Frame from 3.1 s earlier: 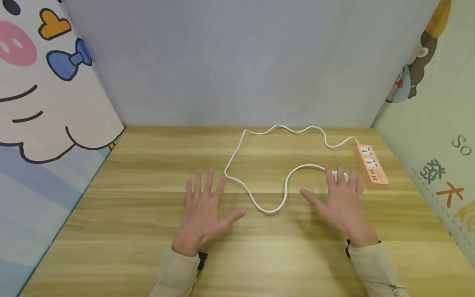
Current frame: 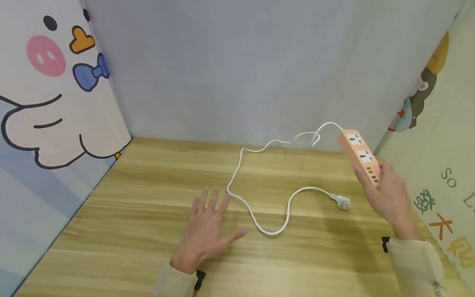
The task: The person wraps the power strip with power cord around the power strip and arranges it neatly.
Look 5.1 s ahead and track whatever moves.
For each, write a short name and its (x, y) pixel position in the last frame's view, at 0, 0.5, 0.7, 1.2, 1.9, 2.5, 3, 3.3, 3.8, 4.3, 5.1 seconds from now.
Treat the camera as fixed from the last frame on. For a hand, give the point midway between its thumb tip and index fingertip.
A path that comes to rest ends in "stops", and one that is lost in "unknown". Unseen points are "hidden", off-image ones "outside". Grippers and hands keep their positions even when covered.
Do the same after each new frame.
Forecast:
peach power strip with white cord: (361, 157) (357, 155) (354, 159) (348, 171) (326, 191) (310, 220) (290, 253) (290, 257) (286, 244) (282, 222) (325, 167)
left hand: (234, 208) (232, 205) (233, 200) (253, 174) (266, 175) (273, 191) (266, 179) (263, 177) (266, 178) (277, 191) (290, 229)
right hand: (358, 165) (351, 165) (348, 169) (345, 181) (327, 197) (313, 218) (293, 247) (293, 257) (285, 249) (281, 230) (317, 183)

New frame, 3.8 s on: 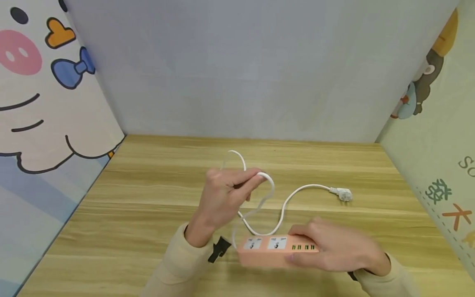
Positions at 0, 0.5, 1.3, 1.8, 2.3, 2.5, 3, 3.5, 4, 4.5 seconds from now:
peach power strip with white cord: (281, 249) (275, 225) (322, 164) (333, 163) (333, 186) (331, 199) (316, 223) (308, 235) (301, 237) (310, 243)
left hand: (260, 177) (271, 191) (284, 233) (280, 233) (272, 226) (267, 222) (262, 205) (264, 199) (256, 194) (261, 191)
right hand: (281, 250) (278, 230) (316, 178) (331, 179) (335, 192) (332, 201) (321, 222) (314, 230) (307, 233) (318, 246)

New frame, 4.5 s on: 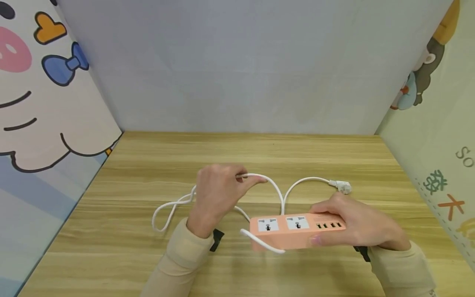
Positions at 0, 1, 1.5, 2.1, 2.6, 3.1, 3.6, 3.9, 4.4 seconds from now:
peach power strip with white cord: (298, 229) (290, 216) (294, 205) (295, 192) (302, 177) (308, 169) (321, 163) stops
left hand: (253, 179) (252, 183) (258, 187) (264, 195) (263, 201) (265, 206) (273, 205) (273, 204) (268, 211)
right hand: (306, 232) (295, 220) (299, 209) (293, 196) (304, 187) (309, 178) (319, 173) stops

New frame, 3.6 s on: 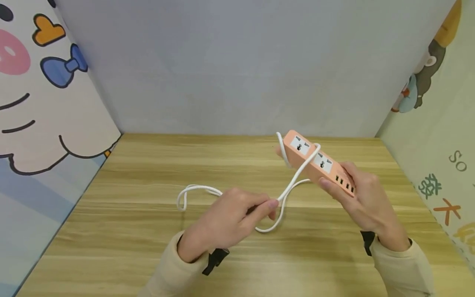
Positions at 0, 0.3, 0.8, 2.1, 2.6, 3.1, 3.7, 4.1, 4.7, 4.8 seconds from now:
peach power strip with white cord: (320, 165) (324, 166) (323, 167) (322, 182) (314, 187) (309, 195) (303, 201) (299, 208) (296, 216) (296, 215)
left hand: (270, 208) (270, 208) (265, 215) (253, 195) (251, 192) (249, 187) (250, 182) stops
right hand: (318, 176) (322, 175) (320, 178) (320, 190) (314, 196) (310, 203) (305, 209) (302, 215) (299, 221) (298, 221)

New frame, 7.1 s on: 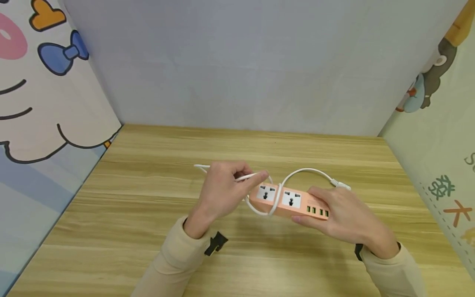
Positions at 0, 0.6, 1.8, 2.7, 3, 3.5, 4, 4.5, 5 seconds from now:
peach power strip with white cord: (291, 202) (294, 197) (298, 192) (305, 185) (308, 181) (295, 169) (297, 166) (304, 162) (304, 164)
left hand: (257, 178) (261, 180) (265, 191) (267, 216) (267, 214) (252, 202) (254, 198) (252, 191) (254, 188)
right hand: (297, 211) (300, 206) (303, 203) (308, 197) (310, 195) (299, 182) (300, 178) (306, 176) (304, 174)

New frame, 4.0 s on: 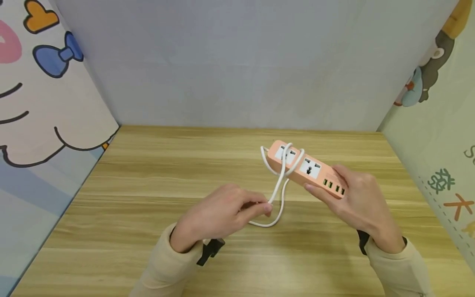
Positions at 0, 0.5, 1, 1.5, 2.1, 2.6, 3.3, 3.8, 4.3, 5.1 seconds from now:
peach power strip with white cord: (309, 171) (315, 166) (315, 168) (310, 179) (305, 188) (303, 194) (300, 201) (295, 208) (291, 215) (283, 219)
left hand: (265, 210) (261, 201) (262, 197) (257, 196) (251, 193) (245, 185) (242, 178) (241, 179) (251, 176) (255, 180)
right hand: (311, 183) (318, 181) (316, 179) (311, 190) (306, 197) (305, 205) (302, 211) (297, 215) (294, 221) (290, 226)

